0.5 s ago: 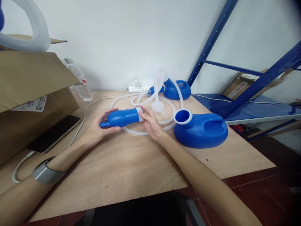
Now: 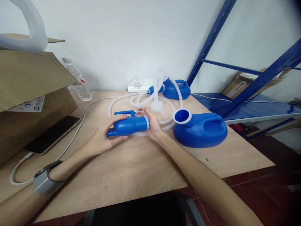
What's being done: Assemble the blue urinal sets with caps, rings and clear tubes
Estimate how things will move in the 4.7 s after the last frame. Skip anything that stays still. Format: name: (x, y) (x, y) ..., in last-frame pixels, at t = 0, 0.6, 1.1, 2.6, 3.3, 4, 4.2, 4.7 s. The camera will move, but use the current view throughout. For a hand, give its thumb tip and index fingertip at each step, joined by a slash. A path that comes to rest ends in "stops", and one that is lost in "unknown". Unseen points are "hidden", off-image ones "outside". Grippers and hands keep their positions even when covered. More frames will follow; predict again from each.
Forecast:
left hand: (128, 136)/(128, 117) (127, 136)/(127, 119) (128, 136)/(129, 121) (128, 138)/(133, 123) (129, 139)/(133, 124) (128, 140)/(133, 126) (127, 139)/(133, 126) (124, 138)/(132, 128)
right hand: (143, 105)/(139, 110) (142, 105)/(138, 104) (140, 107)/(136, 102) (137, 111)/(137, 115) (137, 115)/(138, 118) (136, 117)/(132, 117) (135, 117)/(130, 116) (134, 114)/(127, 110)

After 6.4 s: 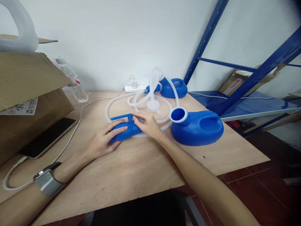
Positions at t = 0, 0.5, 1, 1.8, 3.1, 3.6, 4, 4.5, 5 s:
small blue urinal funnel with handle and clear rim: (126, 129) (125, 130) (125, 131) (127, 130) (126, 129) (120, 123) (123, 126) (122, 125) (108, 113)
left hand: (121, 136)/(127, 128) (120, 137)/(127, 129) (119, 137)/(128, 130) (119, 137)/(129, 131) (119, 136)/(129, 129) (122, 132)/(117, 115) (118, 135)/(121, 123) (119, 133)/(121, 122) (111, 122)/(103, 107)
right hand: (134, 117)/(127, 114) (132, 118)/(125, 114) (133, 119)/(125, 115) (131, 117)/(126, 113) (130, 116)/(124, 109) (132, 110)/(128, 106) (136, 111)/(128, 110) (135, 111)/(127, 108) (146, 109)/(161, 93)

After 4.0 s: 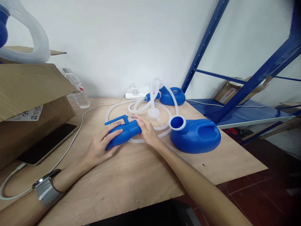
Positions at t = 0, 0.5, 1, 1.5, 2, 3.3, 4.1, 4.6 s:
small blue urinal funnel with handle and clear rim: (124, 132) (124, 132) (111, 120) (118, 126) (111, 120) (118, 120) stops
clear corrugated tube with round cap: (153, 112) (153, 112) (153, 112) (142, 114) (134, 122) (157, 106) (159, 106) (160, 105)
left hand: (119, 141)/(123, 130) (120, 140)/(123, 129) (112, 128)/(105, 114) (116, 132)/(116, 119) (114, 128)/(118, 115) (175, 139)/(177, 115) (181, 140)/(171, 119) (183, 139)/(186, 119)
right hand: (137, 118)/(130, 117) (136, 118)/(128, 115) (146, 116)/(160, 101) (135, 119)/(144, 110) (129, 127)/(130, 115) (173, 132)/(177, 122) (174, 133)/(177, 124) (175, 133)/(178, 125)

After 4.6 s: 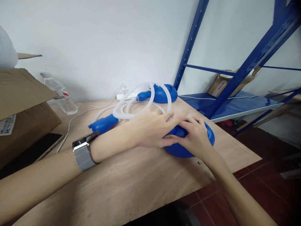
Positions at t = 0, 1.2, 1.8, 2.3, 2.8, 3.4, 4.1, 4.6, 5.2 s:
left hand: (174, 139)/(176, 118) (175, 132)/(173, 123) (174, 132)/(175, 124) (173, 132)/(174, 124) (174, 131)/(177, 123) (173, 132)/(174, 123) (173, 133)/(173, 124) (174, 133)/(174, 123) (175, 132)/(176, 123)
right hand: (166, 133)/(170, 124) (175, 130)/(170, 121) (176, 122)/(168, 123) (174, 125)/(170, 124) (176, 124)/(173, 125) (176, 126)/(174, 126) (177, 127)/(176, 128) stops

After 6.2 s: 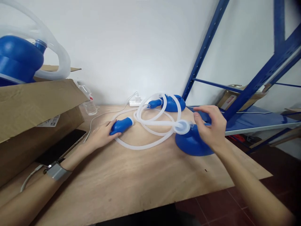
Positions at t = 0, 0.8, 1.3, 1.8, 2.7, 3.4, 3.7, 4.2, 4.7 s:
small blue urinal funnel with handle and clear rim: (122, 126) (99, 124) (94, 128) (97, 130) (98, 133) (96, 127) (97, 125) (98, 124) (102, 128)
clear corrugated tube with round cap: (158, 123) (153, 123) (154, 124) (154, 124) (154, 123) (140, 167) (156, 167) (173, 162) (182, 163)
left hand: (121, 131)/(117, 119) (96, 118)/(88, 109) (84, 115)/(88, 116) (92, 119)/(93, 118) (100, 122)/(98, 119) (103, 123)/(96, 118) (106, 126)/(99, 118) (106, 127)/(101, 118) (110, 133)/(110, 125)
right hand: (193, 117)/(188, 113) (129, 148)/(127, 145) (139, 154)/(144, 157) (120, 115)/(129, 109) (122, 117)/(129, 117) (122, 125)/(114, 112) (127, 127)/(121, 124) (132, 126)/(132, 133) (136, 127)/(137, 136)

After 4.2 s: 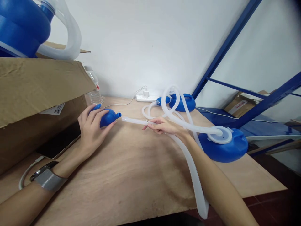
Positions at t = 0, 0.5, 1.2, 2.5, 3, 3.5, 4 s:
small blue urinal funnel with handle and clear rim: (107, 117) (111, 122) (117, 131) (119, 127) (118, 124) (119, 129) (120, 126)
clear corrugated tube with round cap: (193, 168) (201, 170) (188, 179) hidden (198, 181) (203, 181) (211, 181)
left hand: (115, 121)/(110, 111) (118, 129)/(120, 120) (126, 138)/(129, 133) (119, 125)/(112, 107) (118, 118)/(108, 119) (126, 136)/(113, 120) (124, 129)/(112, 119)
right hand: (146, 123)/(144, 130) (148, 125)/(147, 135) (133, 142)/(132, 139) unknown

